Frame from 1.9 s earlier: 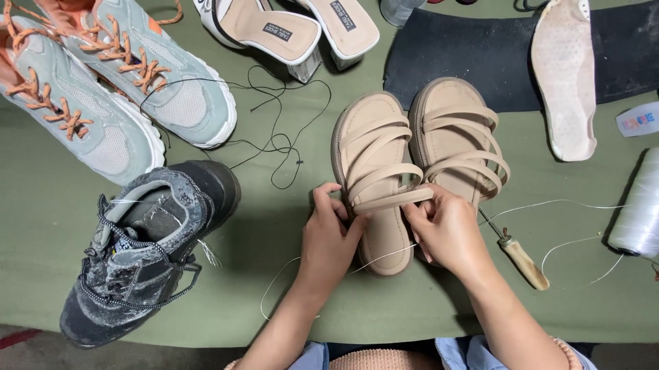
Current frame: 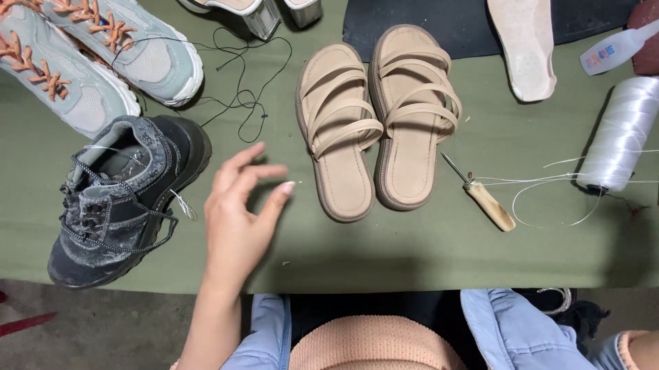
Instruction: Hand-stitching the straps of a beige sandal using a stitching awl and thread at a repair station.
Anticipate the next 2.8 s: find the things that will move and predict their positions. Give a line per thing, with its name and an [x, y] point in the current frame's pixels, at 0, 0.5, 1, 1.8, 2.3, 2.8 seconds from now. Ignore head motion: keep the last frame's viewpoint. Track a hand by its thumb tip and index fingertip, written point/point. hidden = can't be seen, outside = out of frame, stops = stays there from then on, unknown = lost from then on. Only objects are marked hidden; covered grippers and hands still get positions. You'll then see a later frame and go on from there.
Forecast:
length of white thread: hidden [422, 216] [387, 170] [384, 174] [425, 183] [373, 116]
left hand: [289, 188]/[280, 181] [423, 312]/[415, 276] [316, 168]/[298, 152] [325, 170]/[310, 155] [338, 205]/[340, 200] [194, 176]/[206, 178]

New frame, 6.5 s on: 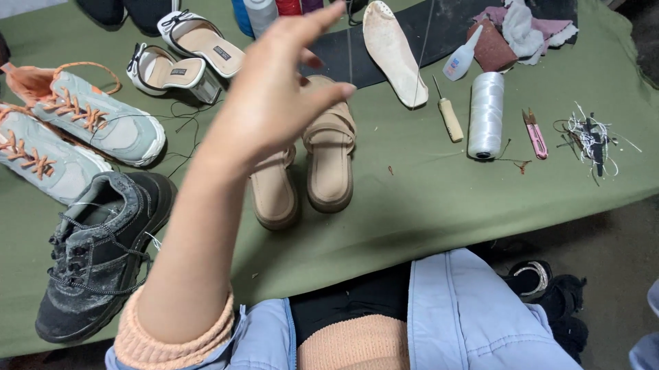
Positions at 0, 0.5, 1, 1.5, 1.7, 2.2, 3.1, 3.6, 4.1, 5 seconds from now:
length of white thread: hidden [346, 162] [350, 151] [334, 159] [316, 188] [319, 191] [313, 186] [299, 171] [283, 176] [331, 186]
pink thread snips: [534, 135] [534, 131] [534, 128] [533, 124] [534, 126] [435, 197] [435, 177] [544, 150] [516, 147] [516, 147]
left hand: [349, 92]/[343, 20] [180, 59]/[168, 23] [263, 93]/[262, 92] [296, 167]/[293, 152] [393, 182]/[385, 181] [396, 179]/[385, 180] [396, 172]/[383, 176] [369, 224]/[374, 212] [335, 237]/[336, 224] [260, 203]/[235, 180]

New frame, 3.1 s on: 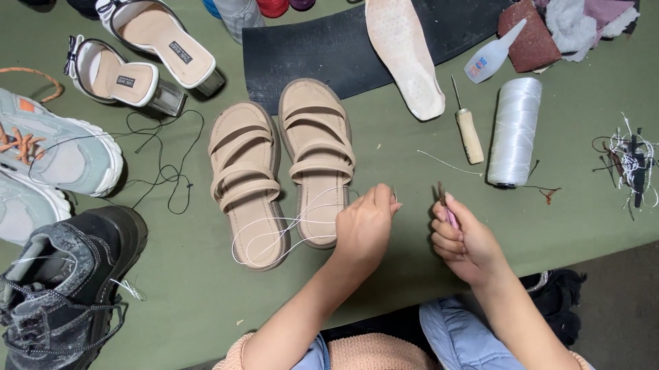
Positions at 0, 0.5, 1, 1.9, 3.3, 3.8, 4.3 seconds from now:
beige strappy sandal: [317, 161] [317, 161] [317, 161] [317, 161] [314, 180] [291, 184] [296, 189]
length of white thread: [304, 219] [283, 230] [262, 250] [342, 258] stops
pink thread snips: [447, 209] [577, 173] [561, 180] stops
left hand: [401, 204]/[386, 208] [369, 301]/[375, 282] [326, 348]/[327, 332] [239, 256]/[207, 228] [289, 244]/[271, 225] [328, 250]/[288, 214] [321, 261]/[291, 226]
right hand: [449, 196]/[443, 216] [567, 167]/[581, 168] [355, 347]/[324, 298] [435, 230]/[433, 204] [344, 212]/[353, 182] [323, 231]/[327, 190] [312, 226]/[329, 193]

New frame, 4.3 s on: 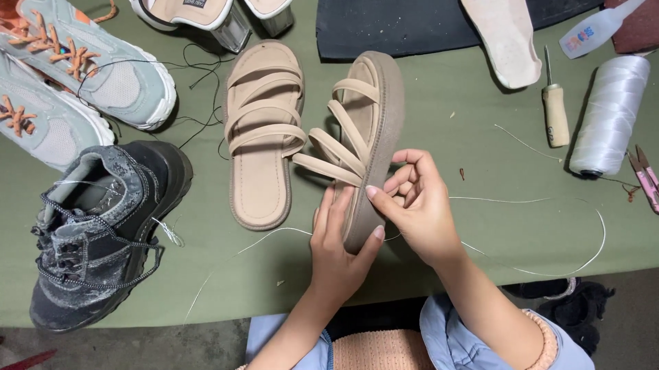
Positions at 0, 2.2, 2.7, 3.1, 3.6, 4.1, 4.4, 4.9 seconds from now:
beige strappy sandal: [264, 135] [264, 135] [260, 113] [245, 153] [257, 151] [322, 117] [330, 127] [330, 130]
beige strappy sandal: [362, 149] [351, 137] [346, 153] [346, 153] [359, 143] [431, 64] [417, 88] [417, 88]
length of white thread: [393, 237] [393, 237] [393, 237] [393, 237] [393, 237] [393, 237] [393, 237] [412, 224]
left hand: [380, 231]/[350, 190] [375, 212]/[343, 169] [297, 187]/[218, 155] [239, 236]/[220, 197] [251, 232]/[236, 196] [339, 180]/[315, 146] [343, 194]/[307, 156] [294, 246]/[290, 248]

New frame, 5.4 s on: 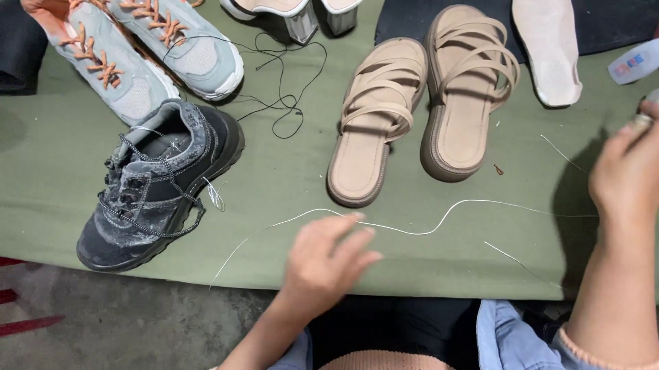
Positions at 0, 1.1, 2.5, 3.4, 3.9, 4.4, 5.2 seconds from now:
beige strappy sandal: [377, 120] [377, 120] [363, 119] [371, 129] [373, 130] [374, 128] [366, 126]
wooden-handled stitching awl: [638, 125] [626, 167] [406, 204] [406, 201] [402, 195] [409, 206] [427, 210]
length of white thread: [441, 221] [526, 193] [529, 186] stops
left hand: [379, 257]/[368, 234] [326, 199]/[327, 190] [359, 186]/[349, 149] [367, 180]/[352, 157] [370, 180]/[354, 158] [362, 172]/[352, 162] [359, 184]/[343, 153]
right hand: [621, 131]/[634, 109] [620, 177]/[623, 163] [395, 208]/[385, 176] [400, 203]/[386, 176] [407, 200]/[388, 176] [404, 203]/[391, 180] [416, 206]/[409, 176]

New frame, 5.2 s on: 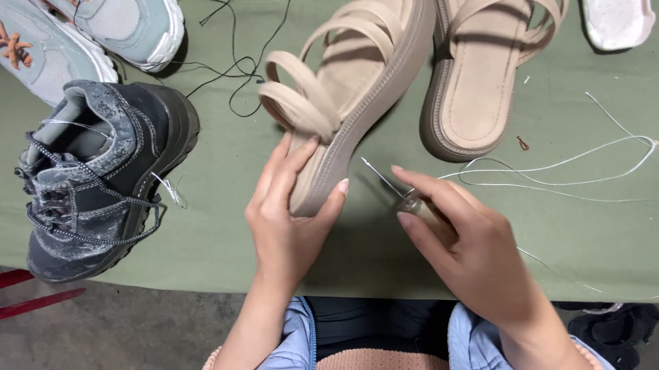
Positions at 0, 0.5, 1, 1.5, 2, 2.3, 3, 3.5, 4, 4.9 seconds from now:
beige strappy sandal: [345, 103] [357, 99] [369, 98] [366, 96] [358, 95] [358, 99] [361, 100] [357, 93] [358, 100] [374, 105]
wooden-handled stitching awl: [424, 211] [393, 196] [404, 187] [394, 177] [398, 173] [400, 182] [402, 185] [389, 192] [394, 192] [404, 195]
left hand: [338, 181]/[312, 146] [342, 180]/[323, 153] [349, 179]/[334, 156] [350, 179]/[336, 156] [348, 178]/[334, 152] [347, 177]/[334, 154] [350, 179]/[335, 152] [349, 180]/[332, 150] [350, 179]/[335, 156] [348, 190]/[327, 148]
right hand: [407, 216]/[398, 174] [393, 214]/[375, 177] [404, 202]/[385, 171] [407, 190]/[388, 165] [445, 201]/[390, 159] [439, 210]/[387, 169] [425, 189]/[384, 166] [386, 199]/[375, 167] [385, 201]/[376, 173] [416, 216]/[392, 177]

